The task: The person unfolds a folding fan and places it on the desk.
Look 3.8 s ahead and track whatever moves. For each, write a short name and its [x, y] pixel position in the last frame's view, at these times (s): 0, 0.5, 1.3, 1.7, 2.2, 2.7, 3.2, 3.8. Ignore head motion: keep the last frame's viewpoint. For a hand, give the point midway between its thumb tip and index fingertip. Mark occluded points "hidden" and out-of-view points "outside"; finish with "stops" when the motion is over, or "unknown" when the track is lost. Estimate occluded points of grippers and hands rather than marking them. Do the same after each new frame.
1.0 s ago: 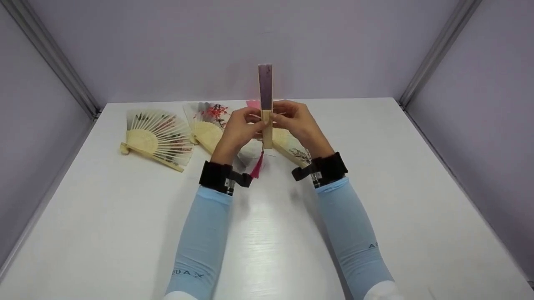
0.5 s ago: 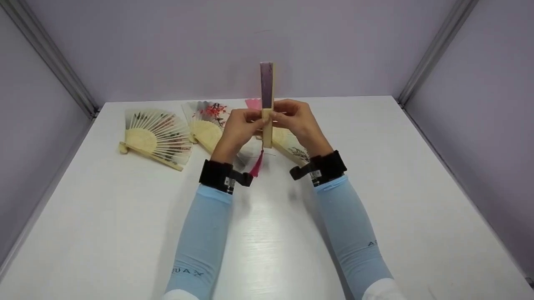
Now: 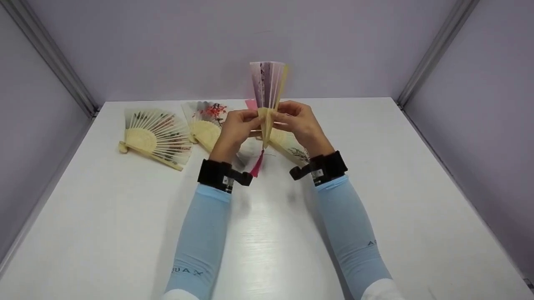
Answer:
purple folding fan with red tassel: [267, 102] [265, 97] [262, 89] [260, 84] [262, 82] [263, 84] [270, 94] hidden
left hand: [266, 115] [259, 114] [248, 107] [241, 105] [252, 106] [252, 106] [263, 111] unknown
right hand: [272, 110] [278, 109] [284, 107] [289, 104] [293, 101] [281, 126] [307, 123] unknown

